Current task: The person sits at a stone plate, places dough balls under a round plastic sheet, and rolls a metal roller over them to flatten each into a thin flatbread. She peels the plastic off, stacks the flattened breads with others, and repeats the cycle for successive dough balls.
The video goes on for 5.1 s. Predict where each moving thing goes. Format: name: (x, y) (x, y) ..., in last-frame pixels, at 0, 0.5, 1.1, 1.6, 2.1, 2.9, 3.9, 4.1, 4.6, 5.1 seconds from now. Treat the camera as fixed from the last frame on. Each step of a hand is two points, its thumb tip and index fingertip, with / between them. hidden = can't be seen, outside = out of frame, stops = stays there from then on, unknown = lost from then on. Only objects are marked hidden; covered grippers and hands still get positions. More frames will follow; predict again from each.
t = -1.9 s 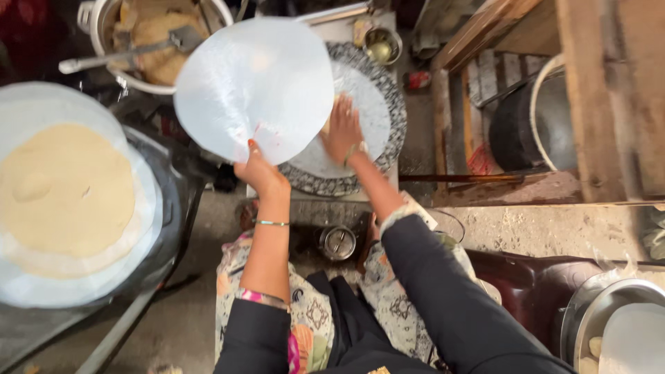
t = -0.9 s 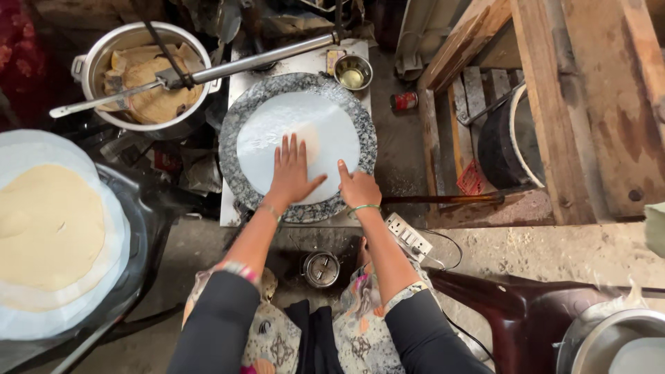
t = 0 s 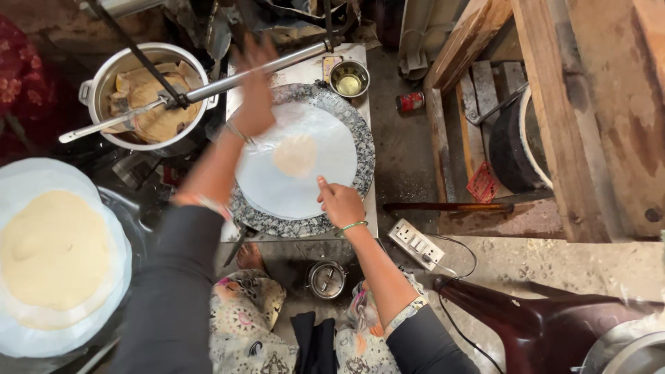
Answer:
round translucent plastic sheet: (297, 160) (295, 160) (299, 175) stops
metal roller with handle frame: (255, 72) (253, 94) (249, 136) (291, 164) (274, 171) (254, 177) (273, 166) (292, 161) (294, 162) (266, 173)
dark brown lever rod: (449, 207) (449, 207) (440, 213) (432, 218) (459, 212) (487, 266) (468, 267) (467, 268) (460, 268) (467, 276)
right hand: (320, 180)/(321, 202) (306, 191)/(315, 197) (422, 201)/(412, 212) (453, 218)/(458, 212) (458, 213)/(461, 213) (494, 281)/(497, 274) (474, 291)/(479, 279) (468, 295)/(471, 280) (467, 286)/(464, 270) (475, 297)/(479, 285)

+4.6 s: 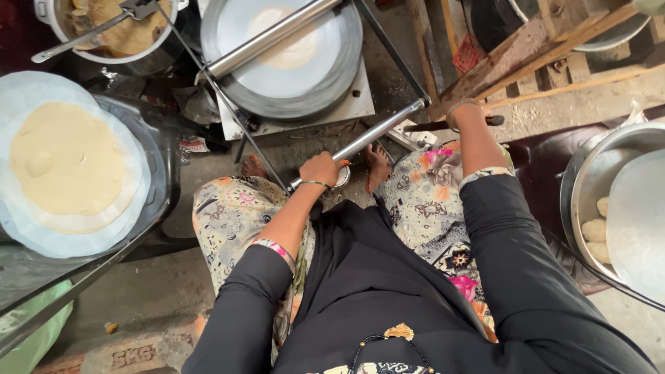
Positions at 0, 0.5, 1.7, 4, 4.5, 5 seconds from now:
metal roller with handle frame: (275, 36) (250, 52) (280, 33) hidden hidden outside
dark brown lever rod: (447, 125) (455, 128) (449, 85) (445, 59) stops
round speckled stone plate: (283, 46) (283, 46) (283, 46) (283, 17) stops
right hand: (454, 119)/(451, 110) (462, 128)/(465, 121) (464, 79)/(466, 75) (321, 57)/(350, 47) (325, 44)/(351, 42) (330, 42)/(351, 42)

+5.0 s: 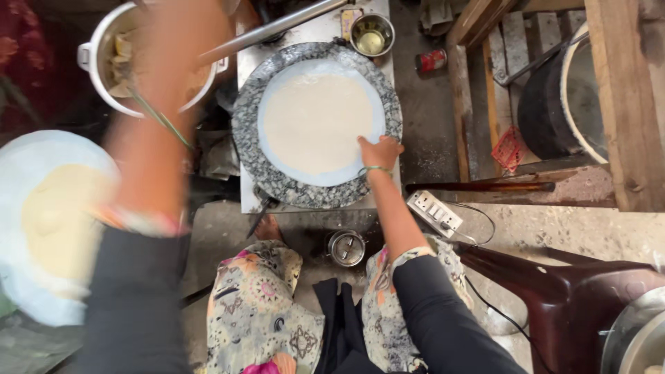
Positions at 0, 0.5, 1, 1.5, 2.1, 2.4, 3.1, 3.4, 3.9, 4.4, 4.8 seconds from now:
round translucent plastic sheet: (320, 122) (320, 120) (304, 118) (282, 111) (210, 164) (228, 177) (253, 136) (270, 132) (273, 133) (316, 116) (322, 115)
round translucent plastic sheet: hidden hidden (283, 116) (283, 116) (283, 116) (276, 151) (309, 63) outside (79, 230) stops
piece of dough: (318, 124) (318, 124) (318, 124) (318, 124) (318, 124) (318, 118) (331, 51) outside (75, 232) stops
left hand: (252, 43)/(220, 13) (340, 180)/(333, 171) (317, 151)/(314, 150) (287, 145)/(274, 145) (144, 204)/(149, 188) (162, 194)/(169, 184) (210, 154)/(211, 161) (226, 146)/(226, 145) (234, 148)/(236, 149) (280, 144)/(281, 138) (289, 146)/(287, 157)
right hand: (360, 138)/(382, 138) (361, 142)/(373, 137) (338, 144)/(339, 136) (303, 170)/(296, 162) (329, 151)/(325, 145) (326, 152)/(322, 144) (354, 50)/(348, 50) outside (164, 248)/(138, 240) (372, 139)/(378, 132) (377, 141)/(387, 127)

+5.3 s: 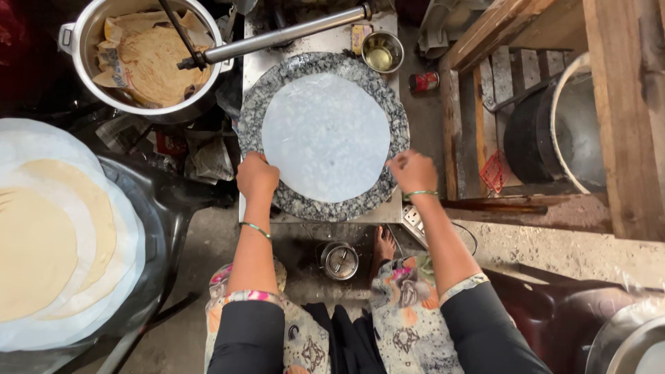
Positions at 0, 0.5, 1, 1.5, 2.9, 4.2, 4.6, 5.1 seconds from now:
left hand: (267, 168)/(263, 163) (273, 170)/(263, 163) (275, 170)/(267, 167) (265, 167)/(264, 162) (294, 225)/(284, 210) (289, 269)/(283, 255) (292, 272)/(286, 257) (445, 360)/(454, 343)
right hand: (388, 160)/(395, 159) (355, 44)/(364, 46) (346, 126)/(340, 125) (307, 127)/(324, 91) outside outside outside outside

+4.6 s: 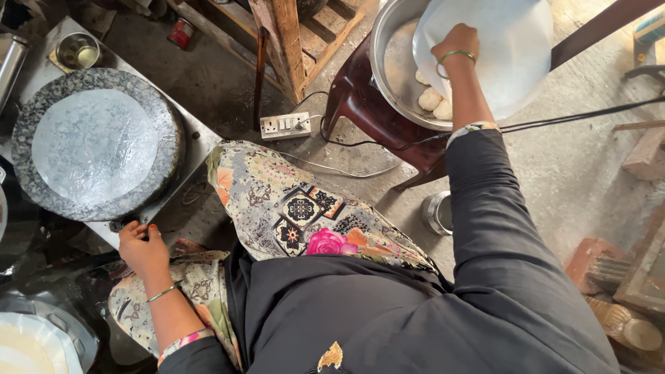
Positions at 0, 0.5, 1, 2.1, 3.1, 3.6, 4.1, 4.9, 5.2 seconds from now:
round translucent plastic sheet: (486, 54) (437, 64) (384, 57) (389, 53) (400, 53) outside outside (349, 90) (323, 46)
round translucent plastic sheet: hidden hidden hidden hidden hidden (418, 48) (450, 58) (450, 65) (450, 65)
left hand: (153, 224)/(136, 220) (213, 161)/(205, 146) (351, 73)/(362, 78) (352, 105)/(356, 96) (357, 102)/(360, 96) (379, 89)/(377, 82) (403, 87)/(400, 87) (300, 110)/(303, 97) (272, 100)/(277, 82)
right hand: (434, 49)/(450, 41) (449, 11)/(445, 16) (361, 79)/(362, 77) (359, 107)/(369, 77) (385, 90)/(386, 78) (516, 17)/(513, 8) (571, 6)/outside (321, 96)/(336, 55) (315, 129)/(303, 87)

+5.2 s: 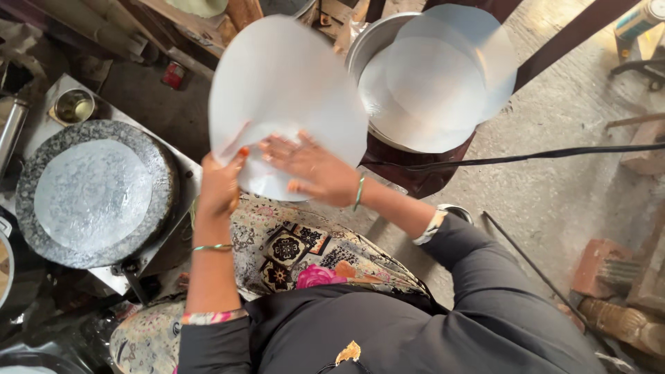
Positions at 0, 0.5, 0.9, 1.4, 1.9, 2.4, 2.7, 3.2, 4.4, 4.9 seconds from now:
round translucent plastic sheet: (288, 104) (211, 95) (139, 112) (83, 151) (60, 182) (54, 201) (45, 217) (45, 209) outside outside
round translucent plastic sheet: (421, 98) (421, 98) (421, 98) (427, 93) (450, 75) (450, 68) (450, 68) (450, 68) hidden hidden
piece of dough: hidden hidden hidden hidden (426, 131) (403, 124) (408, 118) (454, 109) (78, 182) (89, 182)
left hand: (248, 152)/(252, 134) (199, 150)/(190, 128) (140, 165)/(138, 152) (93, 211)/(91, 198) (66, 245)/(68, 232) (72, 259)/(68, 244) (66, 267)/(59, 253) (78, 254)/(78, 244) (21, 260)/(15, 257) (25, 259)/(16, 260)
right hand: (291, 176)/(276, 137) (340, 223)/(329, 184) (459, 137)/(481, 158) (478, 93)/(480, 100) (515, 69)/(538, 57) (405, 128)/(407, 123) (412, 121)/(413, 114) (466, 91)/(438, 104) (54, 191)/(19, 165) (80, 203)/(70, 184)

